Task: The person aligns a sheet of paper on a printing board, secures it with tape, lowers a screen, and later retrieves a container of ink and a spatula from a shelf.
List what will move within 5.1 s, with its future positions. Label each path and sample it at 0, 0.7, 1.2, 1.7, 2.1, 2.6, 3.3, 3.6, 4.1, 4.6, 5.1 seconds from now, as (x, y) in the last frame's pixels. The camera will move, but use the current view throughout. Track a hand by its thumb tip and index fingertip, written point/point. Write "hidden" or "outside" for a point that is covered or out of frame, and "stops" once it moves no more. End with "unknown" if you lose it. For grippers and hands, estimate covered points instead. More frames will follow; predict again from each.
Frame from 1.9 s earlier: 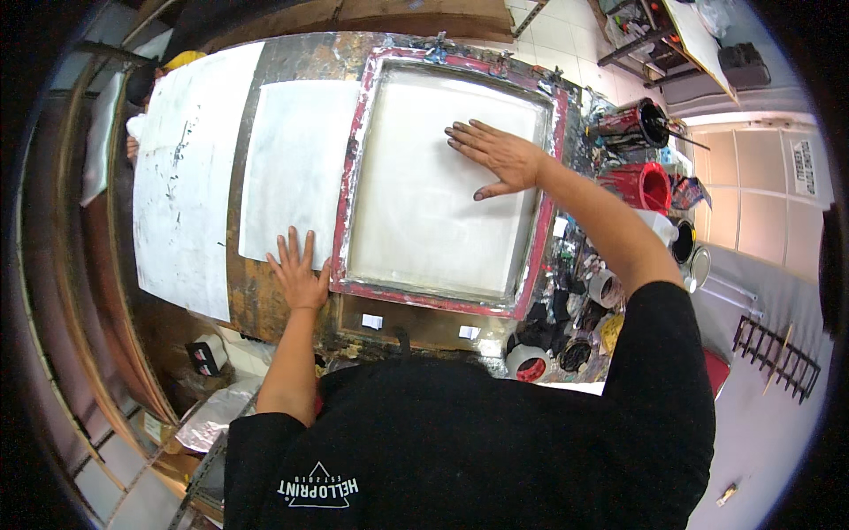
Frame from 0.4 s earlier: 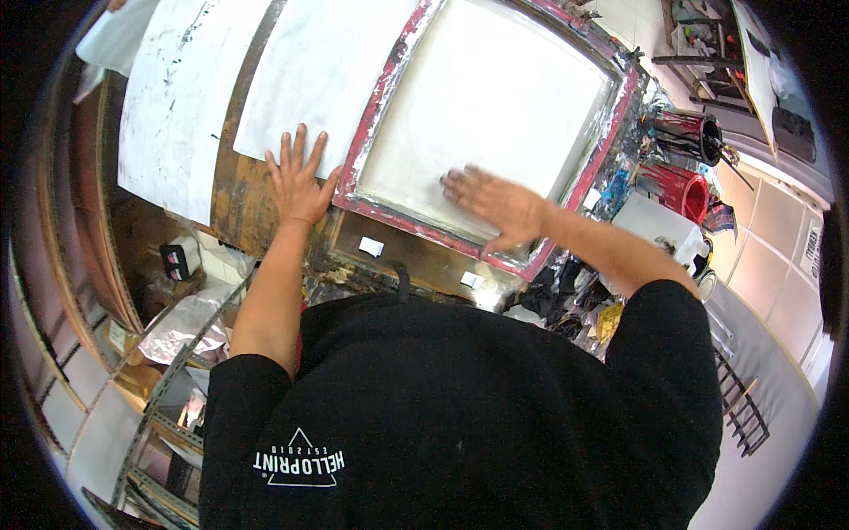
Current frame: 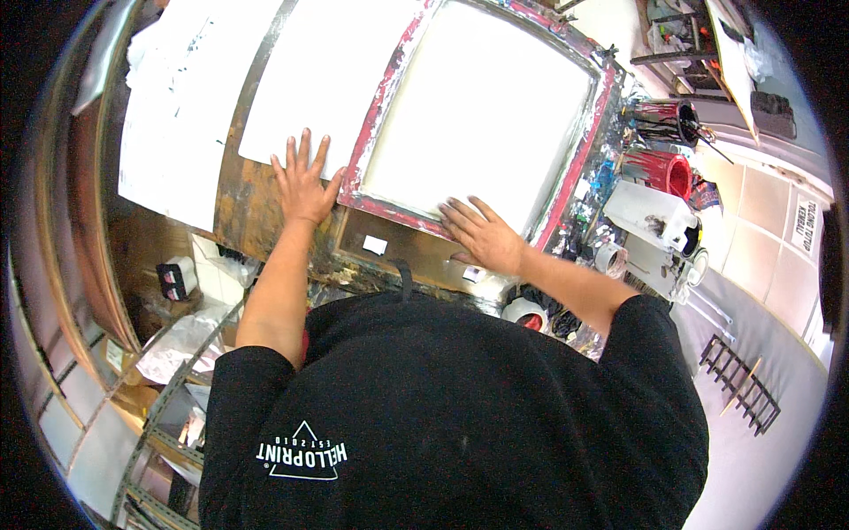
right hand: (456, 262)/(445, 216) (466, 238)/(465, 225) (466, 238)/(463, 224) (460, 244)/(460, 227) stops

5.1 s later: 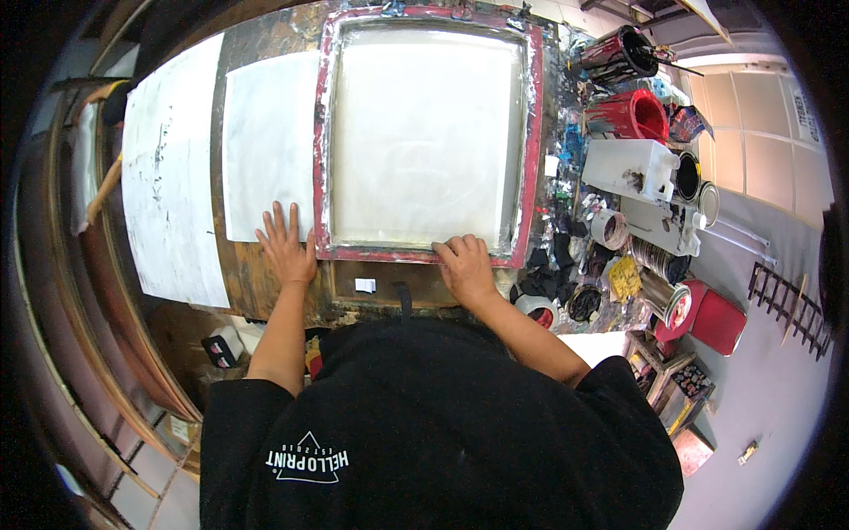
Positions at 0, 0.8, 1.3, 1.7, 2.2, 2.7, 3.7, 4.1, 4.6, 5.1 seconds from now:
red-framed printing screen: (426, 135) (426, 135) (426, 135) (426, 135) (426, 135) (426, 135) (426, 135) (426, 135) (426, 135) (476, 81)
left hand: (310, 230)/(293, 203) (311, 229)/(294, 202) (311, 229)/(294, 202) (311, 229)/(295, 202) (308, 224)/(291, 202) (299, 222)/(279, 199) (317, 261)/(309, 243) (367, 256)/(359, 231) (364, 252)/(354, 235) (281, 177)/(265, 138)
right hand: (444, 262)/(437, 246) (446, 264)/(437, 245) (446, 264)/(438, 246) (446, 263)/(438, 247) (443, 260)/(437, 246) (454, 257)/(456, 234) (495, 280)/(517, 270) (502, 271)/(513, 268) (503, 273)/(510, 271) (498, 284)/(505, 279)

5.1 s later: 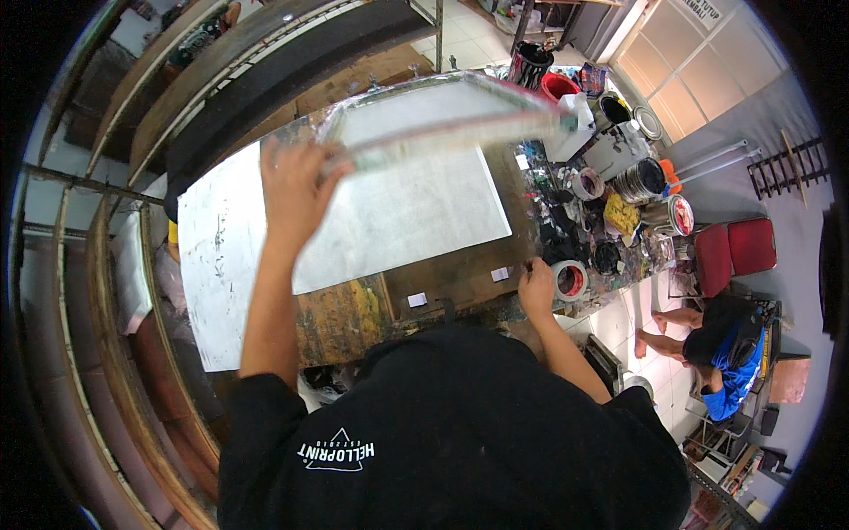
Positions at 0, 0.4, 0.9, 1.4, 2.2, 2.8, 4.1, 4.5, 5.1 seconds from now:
red-framed printing screen: (438, 113) (378, 24) (375, 17) (392, 22) (393, 42) (394, 34) hidden hidden hidden
clear tape strip with two white paper tabs: (459, 288) (457, 286) (459, 286) (459, 287) (430, 279) (396, 178) (543, 263) (534, 283) (495, 245)
left hand: (343, 167)/(331, 149) outside outside outside outside (273, 5)/outside unknown
right hand: (525, 270)/(529, 263) (520, 277)/(524, 272) (517, 283)/(521, 278) (517, 282)/(521, 276) (529, 274)/(536, 259) (589, 228)/(596, 199) (650, 266)/(664, 261) (654, 268)/(663, 266) (652, 241)/(655, 242)

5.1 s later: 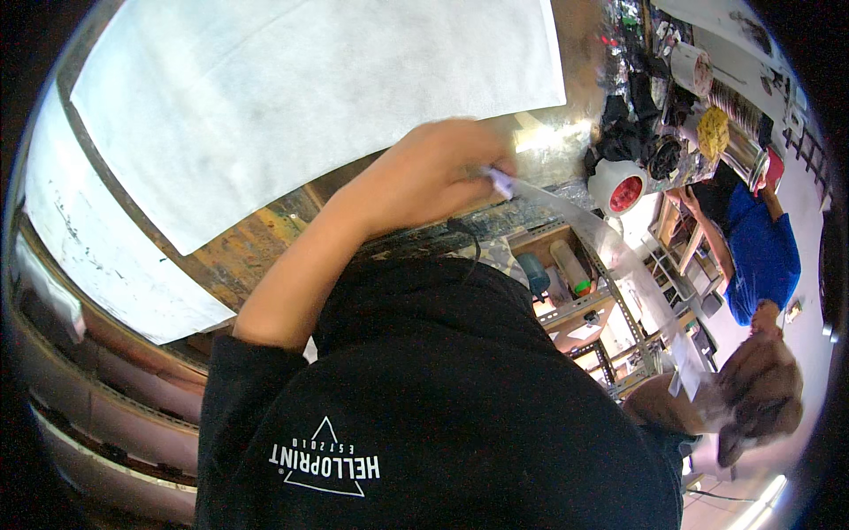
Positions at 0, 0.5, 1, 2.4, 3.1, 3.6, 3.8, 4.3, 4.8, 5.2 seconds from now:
clear tape strip with two white paper tabs: (604, 245) (419, 190) (396, 163) stops
left hand: (487, 188)/(498, 177) (314, 231)/(310, 219) (293, 210)/(286, 205) (296, 204)/(282, 211) (295, 203)/(283, 211) (294, 204)/(282, 212) (294, 202)/(281, 210) (293, 201)/(283, 212) (295, 200)/(279, 214) (297, 199)/(275, 220)
right hand: (766, 385)/(766, 372) (579, 153)/(586, 147) (538, 129)/(547, 124) (535, 122)/(568, 119) (533, 122)/(568, 119) (533, 124)/(567, 122) (532, 123)/(566, 121) (532, 123)/(566, 120) (530, 119)/(568, 121) (529, 124)/(569, 134)

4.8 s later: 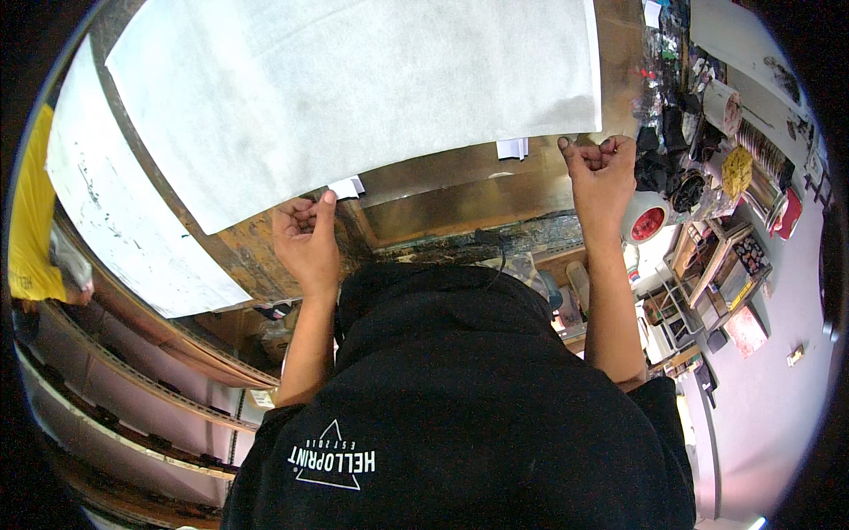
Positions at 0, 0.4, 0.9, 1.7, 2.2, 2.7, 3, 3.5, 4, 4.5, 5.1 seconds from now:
left hand: (328, 195)/(310, 206) (330, 194)/(305, 211) (367, 233)/(321, 205) (362, 245)/(323, 207) unknown
right hand: (564, 141)/(599, 147) (563, 146)/(599, 159) (503, 227)/(528, 178) (472, 245)/(478, 173) (494, 197)/(534, 138) (503, 191)/(546, 139) (511, 176)/(551, 128) (702, 163)/(695, 144) (674, 194)/(675, 171) (630, 190)/(636, 173) (671, 127)/(665, 114)

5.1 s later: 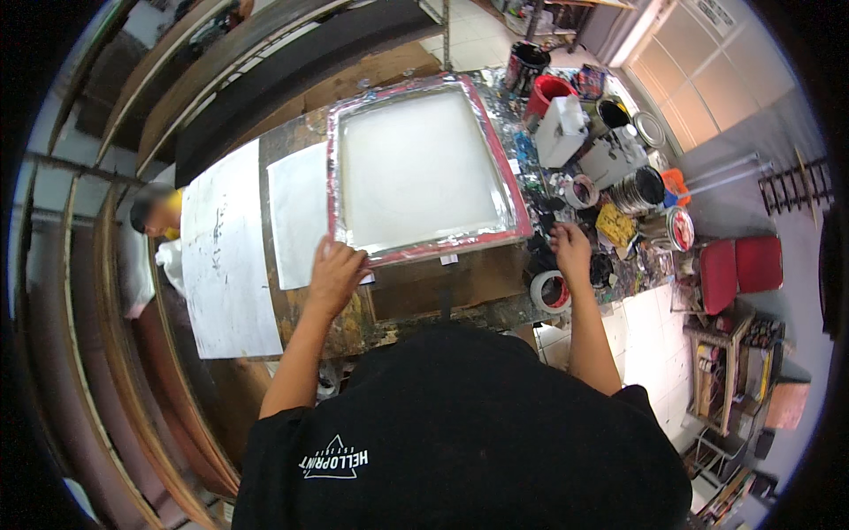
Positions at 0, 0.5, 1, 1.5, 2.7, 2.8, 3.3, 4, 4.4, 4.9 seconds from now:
red-framed printing screen: (422, 168) (403, 71) (402, 66) (392, 65) (424, 175) stops
clean white sheet: (371, 199) (379, 191) (382, 192) (408, 184) (401, 190) stops
small white paper tab: (515, 166) (515, 166) (515, 166) (515, 166) (515, 166) (515, 166) (519, 166) (534, 199) (500, 296) (497, 296)
left hand: (369, 269)/(365, 250) (278, 94)/(278, 75) (278, 73)/(279, 56) (272, 70)/(274, 55) (388, 280)/(380, 261) stops
right hand: (559, 229)/(557, 226) (474, 207)/(496, 198) (488, 198)/(492, 199) (516, 194)/(518, 197) (553, 231)/(558, 226) (548, 230)/(552, 221) (526, 173)/(519, 158) (538, 206)/(537, 198) (503, 296)/(508, 287) (516, 188)/(525, 184)

